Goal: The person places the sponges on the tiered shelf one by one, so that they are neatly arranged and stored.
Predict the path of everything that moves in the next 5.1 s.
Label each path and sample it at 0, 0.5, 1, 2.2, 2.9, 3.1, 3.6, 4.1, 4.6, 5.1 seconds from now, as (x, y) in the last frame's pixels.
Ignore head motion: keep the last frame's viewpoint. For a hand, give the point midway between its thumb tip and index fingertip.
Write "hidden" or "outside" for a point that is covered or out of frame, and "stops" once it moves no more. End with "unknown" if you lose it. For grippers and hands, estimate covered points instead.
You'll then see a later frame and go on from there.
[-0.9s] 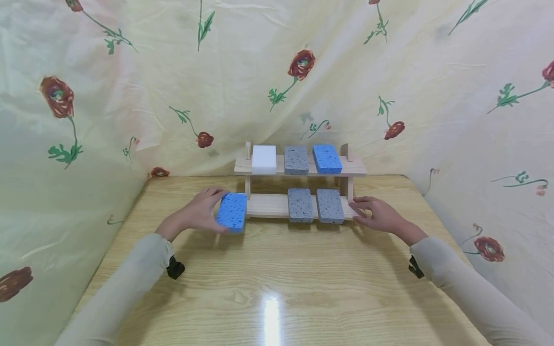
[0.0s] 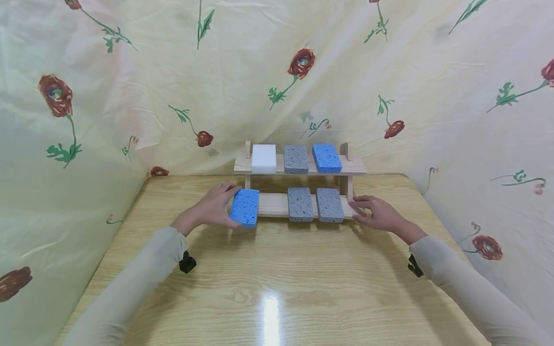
blue speckled sponge: (245, 207) (250, 206) (254, 205) (259, 205) (262, 204) stops
left hand: (251, 206) (256, 206) (260, 205) (266, 203) (269, 203) stops

